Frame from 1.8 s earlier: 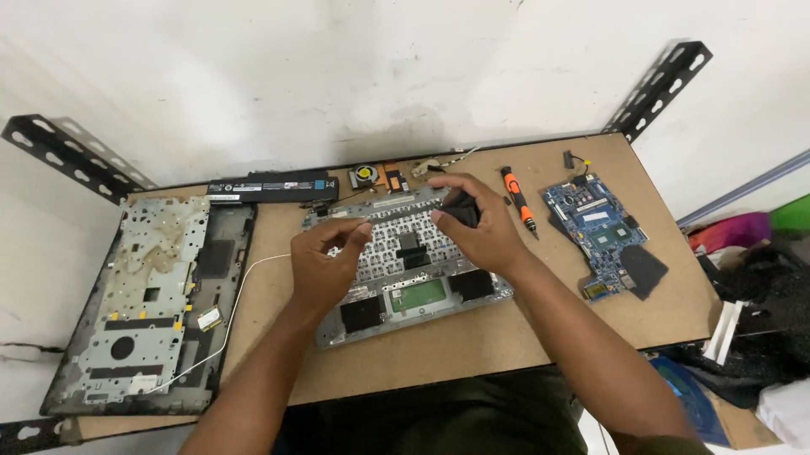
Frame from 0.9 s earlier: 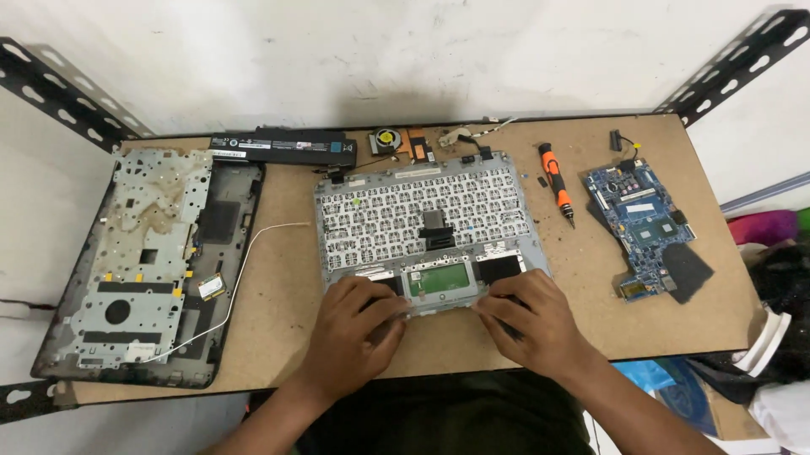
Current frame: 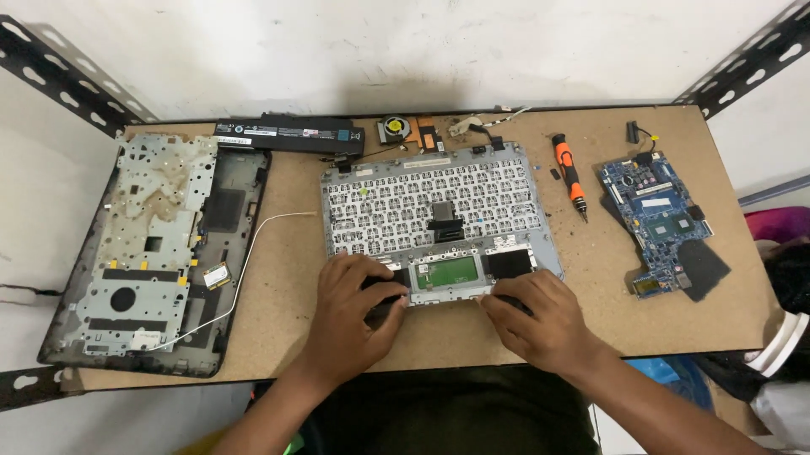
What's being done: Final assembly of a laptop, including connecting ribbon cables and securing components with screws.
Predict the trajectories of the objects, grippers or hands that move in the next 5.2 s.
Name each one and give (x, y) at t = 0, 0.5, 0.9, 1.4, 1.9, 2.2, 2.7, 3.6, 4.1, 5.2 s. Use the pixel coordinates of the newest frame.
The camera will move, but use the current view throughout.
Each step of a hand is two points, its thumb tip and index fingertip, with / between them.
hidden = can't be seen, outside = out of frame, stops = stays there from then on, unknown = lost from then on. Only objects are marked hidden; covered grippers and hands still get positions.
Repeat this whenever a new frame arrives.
dark gray cloth: (514, 305) (514, 299) (517, 296) (525, 299) (530, 310) stops
thin metal bracket strip: (445, 297) (448, 294) (448, 294) (451, 296) (452, 294) (451, 294) (452, 293) (465, 291) (466, 290) (452, 294)
left hand: (405, 299)/(406, 291) (415, 310)/(405, 294) (412, 307)/(407, 299) (414, 307)/(405, 300) (414, 306)/(410, 298) (415, 307)/(411, 298) (416, 306)/(413, 293) (454, 298)/(449, 291) (454, 299)/(453, 293) (415, 321)/(410, 302)
right hand: (486, 306)/(486, 300) (489, 305)/(485, 295) (494, 307)/(487, 294) (498, 307)/(498, 291) (501, 309)/(499, 292) (496, 308)/(492, 288) (497, 308)/(491, 288) (499, 306)/(497, 282) (500, 307)/(498, 282) (498, 310)/(492, 291)

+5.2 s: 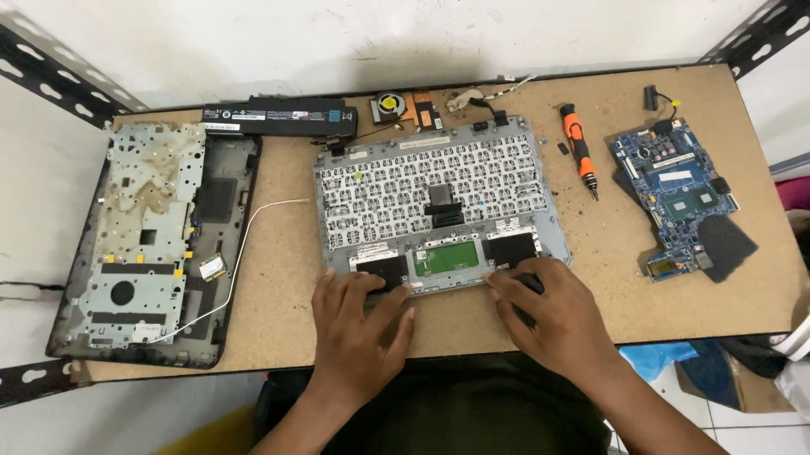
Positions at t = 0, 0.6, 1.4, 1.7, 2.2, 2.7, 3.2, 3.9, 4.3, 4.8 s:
dark gray cloth: (528, 293) (528, 301) (522, 296) (522, 295) (521, 295) (519, 292) (532, 299) (590, 300) (683, 197) (666, 172)
left hand: (410, 311)/(404, 292) (415, 313)/(411, 293) (417, 315)/(414, 292) (418, 315)/(416, 291) (418, 315)/(416, 291) (419, 315)/(417, 291) (407, 307)/(420, 289) (404, 297)/(422, 286) (400, 300)/(420, 285) (413, 243)/(416, 230)
right hand: (498, 297)/(491, 278) (508, 289)/(513, 262) (498, 294)/(492, 271) (496, 295)/(487, 276) (494, 295)/(485, 268) (496, 301)/(480, 273) (495, 300)/(481, 274) (527, 287)/(523, 263) (630, 193)/(622, 181) (627, 182)/(619, 171)

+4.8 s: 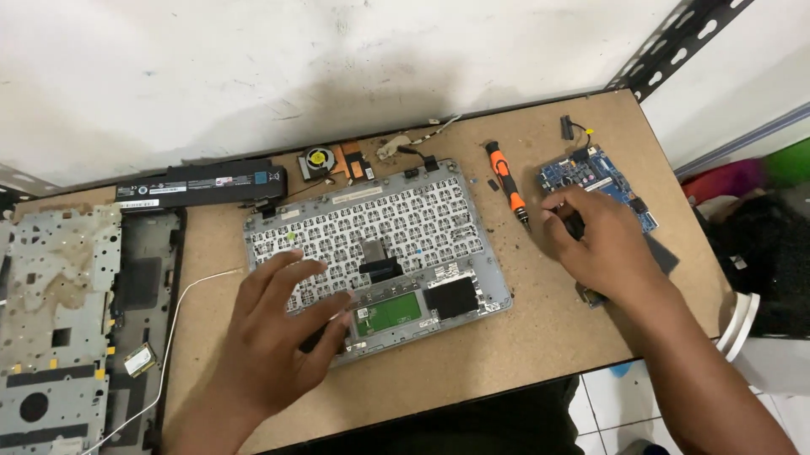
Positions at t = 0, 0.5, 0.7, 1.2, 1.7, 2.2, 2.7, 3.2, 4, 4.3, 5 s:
orange and black screwdriver: (508, 183) (508, 183) (508, 183) (508, 183) (507, 175) (535, 217) (536, 248) (553, 241) (558, 259) (564, 255) (566, 248)
dark gray cloth: (572, 224) (564, 228) (554, 234) (564, 260) stops
left hand: (345, 314)/(347, 300) (345, 273)/(344, 262) (343, 271)/(339, 261) (337, 269)/(333, 261) (337, 267)/(335, 261) (338, 266)/(335, 261) (337, 268)/(337, 262) (341, 273)/(341, 267) (487, 336)/(481, 300) (501, 316)/(493, 292) (492, 292)/(485, 293)
right hand: (551, 218)/(544, 207) (546, 220)/(540, 216) (541, 231)/(535, 217) (522, 220)/(540, 220) (501, 194)/(518, 182) (529, 246)/(517, 192) (522, 275)/(516, 250) (534, 271)/(527, 240) (533, 280)/(538, 254) (542, 278)/(548, 248) (543, 271)/(550, 245)

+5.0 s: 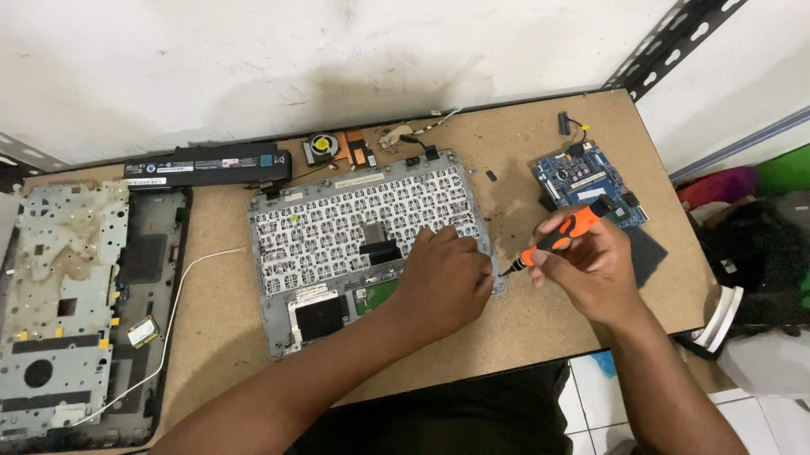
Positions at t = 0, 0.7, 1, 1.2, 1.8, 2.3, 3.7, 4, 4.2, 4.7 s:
orange and black screwdriver: (559, 235) (571, 245) (574, 255) (579, 258) (574, 260) (507, 275) (517, 325) (525, 333) (529, 340) (526, 345)
left hand: (487, 275)/(481, 278) (488, 257)/(491, 260) (493, 257)/(493, 259) (492, 266)/(499, 266) (477, 299)/(495, 274) (443, 324)/(451, 295) (450, 358)/(461, 336) (453, 364)/(463, 351) (455, 368)/(464, 355) (448, 368)/(464, 358)
right hand: (537, 255)/(544, 230) (544, 259)/(554, 235) (548, 270)/(561, 244) (552, 271)/(564, 248) (544, 274)/(555, 251) (486, 289)/(498, 270) (488, 335)/(503, 315) (494, 342)/(508, 322) (500, 349)/(513, 326) (492, 356)/(507, 328)

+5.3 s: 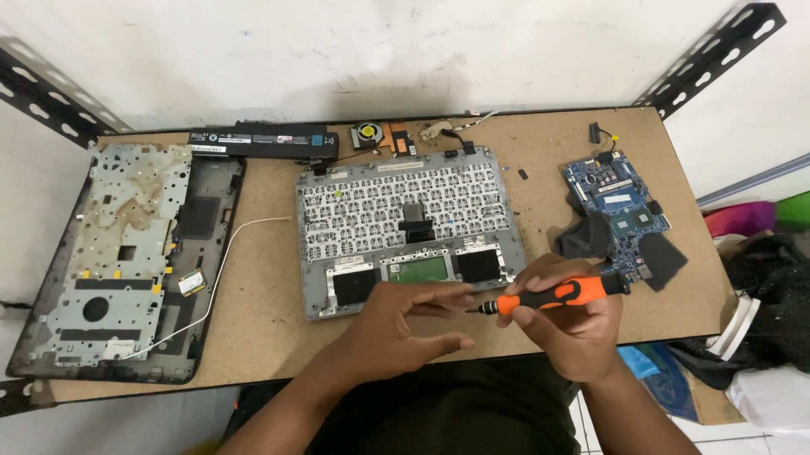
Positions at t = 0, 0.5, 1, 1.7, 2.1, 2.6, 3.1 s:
orange and black screwdriver: (547, 297) (501, 250) (495, 251) (489, 253) (488, 252) (487, 247) hidden
left hand: (474, 345)/(477, 282) (450, 320)/(449, 292) (454, 323)/(451, 293) (453, 319)/(450, 292) (451, 317)/(449, 291) (475, 252)/(492, 210) (511, 247)/(518, 240)
right hand: (516, 311)/(531, 290) (482, 264)/(483, 246) (475, 265)/(478, 250) (469, 266)/(473, 250) (468, 267)/(471, 250) (464, 265)/(468, 258) (467, 268)/(460, 241)

